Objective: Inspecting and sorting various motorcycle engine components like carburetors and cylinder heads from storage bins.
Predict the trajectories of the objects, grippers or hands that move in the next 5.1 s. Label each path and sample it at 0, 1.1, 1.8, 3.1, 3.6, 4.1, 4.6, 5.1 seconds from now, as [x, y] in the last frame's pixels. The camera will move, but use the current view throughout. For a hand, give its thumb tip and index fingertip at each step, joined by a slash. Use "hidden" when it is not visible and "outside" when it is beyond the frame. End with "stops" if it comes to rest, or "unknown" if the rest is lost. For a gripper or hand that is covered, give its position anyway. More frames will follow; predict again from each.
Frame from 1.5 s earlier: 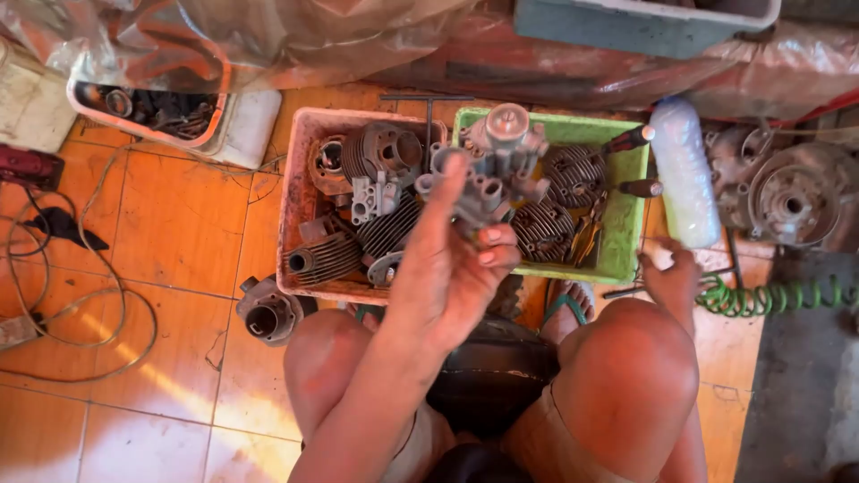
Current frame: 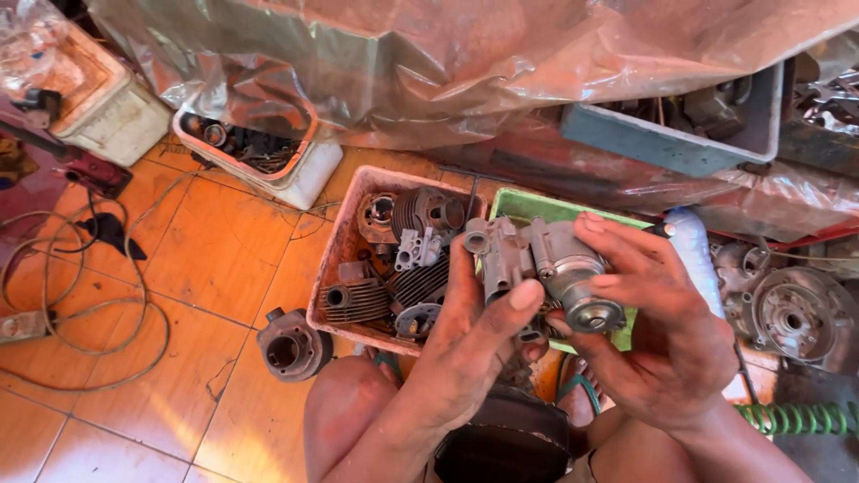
grey metal carburetor: [540, 272] [549, 299] [579, 318] [589, 327] [590, 331] stops
left hand: [533, 289]/[508, 223] [494, 301]/[547, 280] [506, 289]/[563, 290] [563, 300]/[568, 291] [567, 300]/[573, 297] [568, 306]/[575, 297] [561, 317]/[563, 303] [554, 312]/[562, 298]
right hand: [561, 325]/[598, 287] [581, 351]/[611, 301] [593, 365]/[651, 304] [568, 392]/[624, 319] [564, 398]/[615, 312] [560, 403]/[600, 316] [569, 399]/[591, 320] [573, 386]/[586, 309]

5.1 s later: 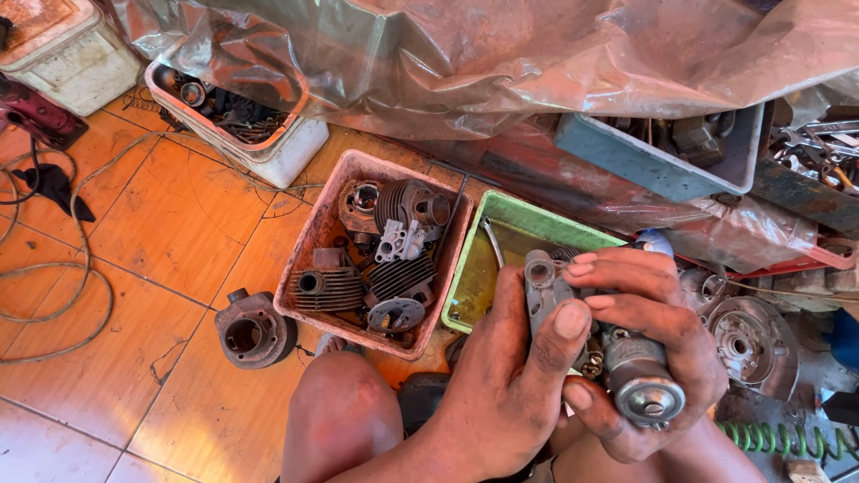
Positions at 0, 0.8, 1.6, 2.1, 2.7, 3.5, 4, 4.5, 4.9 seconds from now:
right hand: [580, 389]/[598, 310] [565, 390]/[593, 327] [567, 393]/[592, 328] [569, 401]/[594, 332] [570, 403]/[589, 337] [569, 399]/[592, 334] [569, 392]/[589, 328] [566, 388]/[587, 324] [561, 385]/[582, 325]

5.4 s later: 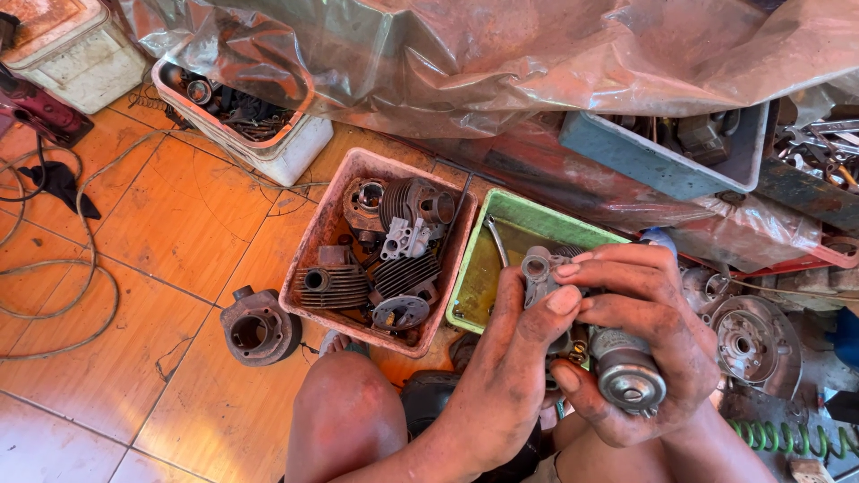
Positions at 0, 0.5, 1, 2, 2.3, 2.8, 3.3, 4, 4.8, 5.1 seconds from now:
grey metal carburetor: [589, 331] [585, 317] [536, 265] [507, 267] [499, 267] [491, 267] [492, 264] [524, 263] [509, 312] [483, 369]
left hand: [562, 293]/[573, 289] [551, 276]/[550, 293] [512, 282]/[514, 289] [473, 264]/[469, 292] [472, 268]/[458, 294] [441, 270]/[464, 291] [458, 269]/[457, 287] [528, 218]/[480, 268] [506, 360]/[520, 291] [475, 407]/[497, 363]
right hand: [565, 369]/[584, 312] [591, 373]/[577, 280] [606, 202]/[524, 220] [585, 244]/[519, 234] [561, 240]/[520, 234] [527, 238]/[510, 240] [512, 225]/[517, 239] [563, 231]/[516, 207] [534, 318]/[524, 306] [495, 377]/[482, 365]

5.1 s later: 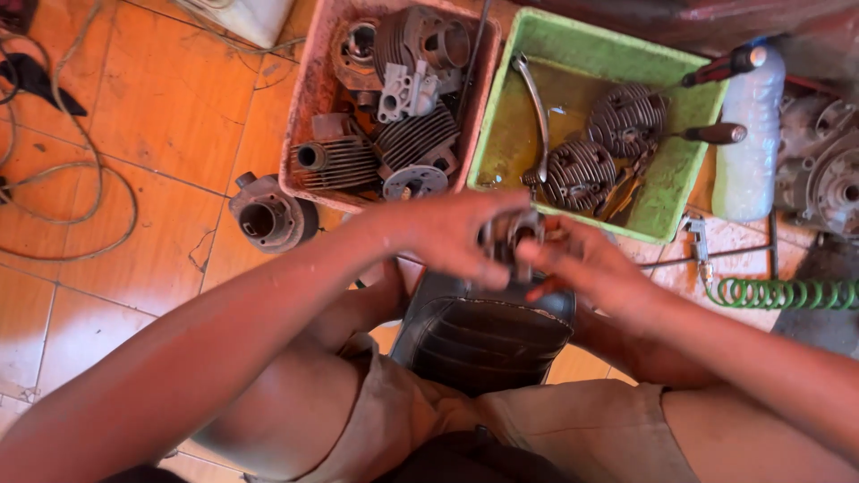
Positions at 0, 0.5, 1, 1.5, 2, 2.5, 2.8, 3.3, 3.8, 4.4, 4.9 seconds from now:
grey metal carburetor: [511, 241] [515, 272] [511, 268] [468, 243] [452, 171] [446, 200] [447, 220] [442, 230] [437, 170] [427, 182] [416, 179]
rusty finned cylinder block with grey base: [423, 43] [423, 43] [423, 43] [423, 43] [410, 3] [403, 35] [401, 42] [411, 30] [404, 24] [401, 27] [425, 37]
left hand: [501, 285]/[530, 233] [511, 305]/[531, 225] [507, 305]/[533, 223] [455, 270]/[480, 206] [450, 190]/[456, 153] [447, 209]/[453, 184] [449, 226]/[461, 209] [446, 242]/[451, 208] [451, 170]/[450, 166] [416, 180]/[425, 174] [395, 181]/[418, 169]
right hand: [526, 250]/[512, 238] [528, 280]/[528, 268] [521, 312]/[524, 266] [544, 252]/[534, 185] [428, 22]/[449, 37] [382, 101]/[376, 82] [370, 113]/[368, 78] [368, 108]/[386, 60] [380, 110]/[384, 49] [393, 92]/[392, 66] [454, 50]/[461, 40]

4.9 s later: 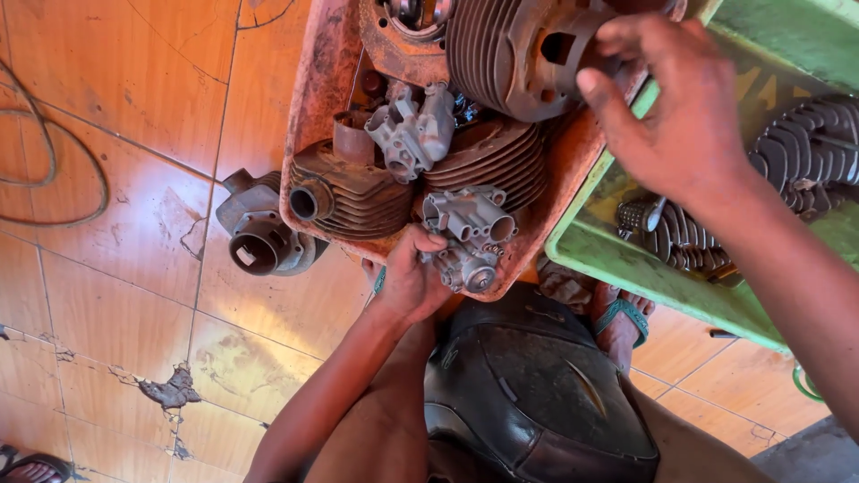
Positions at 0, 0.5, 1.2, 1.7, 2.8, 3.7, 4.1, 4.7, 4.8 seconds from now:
grey metal carburetor: [468, 239] [471, 242] [469, 272] [486, 298] [463, 247] [440, 233] [447, 232] [456, 239] [451, 232]
rusty finned cylinder block with grey base: [537, 47] [532, 46] [589, 184] [659, 302] [651, 140] [625, 151] stops
T-handle socket wrench: outside outside [671, 110] outside stops
small dark round ring part: hidden hidden [510, 59] [510, 59] [510, 59] [592, 127] [570, 121] [536, 112] [536, 112]
left hand: [438, 240]/[474, 218] [438, 243]/[487, 219] [451, 284]/[469, 241] [478, 317]/[495, 287] [459, 246]/[467, 240] [432, 222]/[454, 221] [436, 221]/[459, 210] [440, 230]/[464, 197] [440, 220]/[465, 204]
right hand: [584, 71]/[601, 39] [547, 65]/[537, 79] [666, 249]/[647, 224] [678, 359]/[685, 350] [614, 181]/[619, 156] [616, 170]/[592, 130] [542, 109]/[515, 60] [558, 96]/[548, 46] [533, 47]/[535, 25]

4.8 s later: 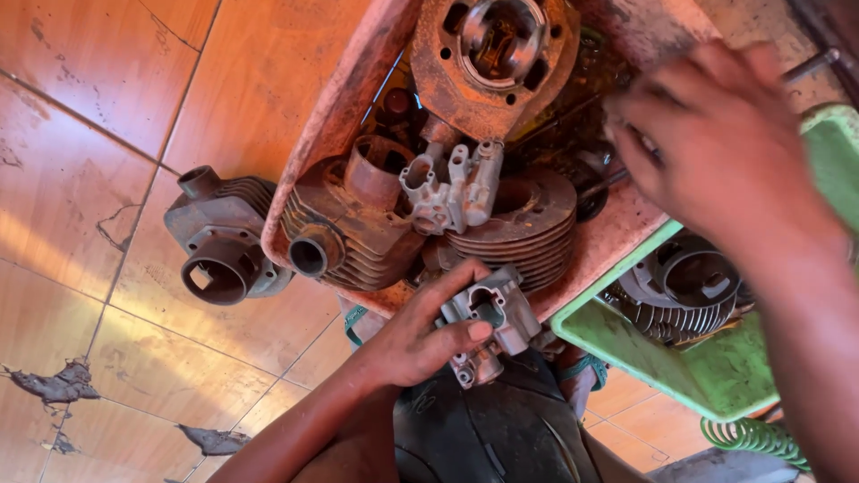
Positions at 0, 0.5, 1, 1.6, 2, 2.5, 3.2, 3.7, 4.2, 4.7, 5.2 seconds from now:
left hand: [486, 319]/[499, 285] [487, 319]/[491, 304] [487, 320]/[492, 303] [486, 319]/[494, 303] [486, 320]/[494, 304] [482, 315]/[492, 300] [477, 318]/[488, 266] [475, 318]/[491, 274] [473, 312]/[491, 278] [478, 315]/[491, 299] [472, 315]/[488, 275]
right hand: [610, 135]/[615, 109] [594, 88]/[593, 74] [615, 89]/[595, 110] [581, 90]/[592, 110] [567, 95]/[583, 55] [576, 133]/[572, 122] [580, 124]/[584, 115] [587, 175]/[577, 168] [593, 83]/[590, 86] [589, 90]/[596, 102] [590, 110]/[594, 90]

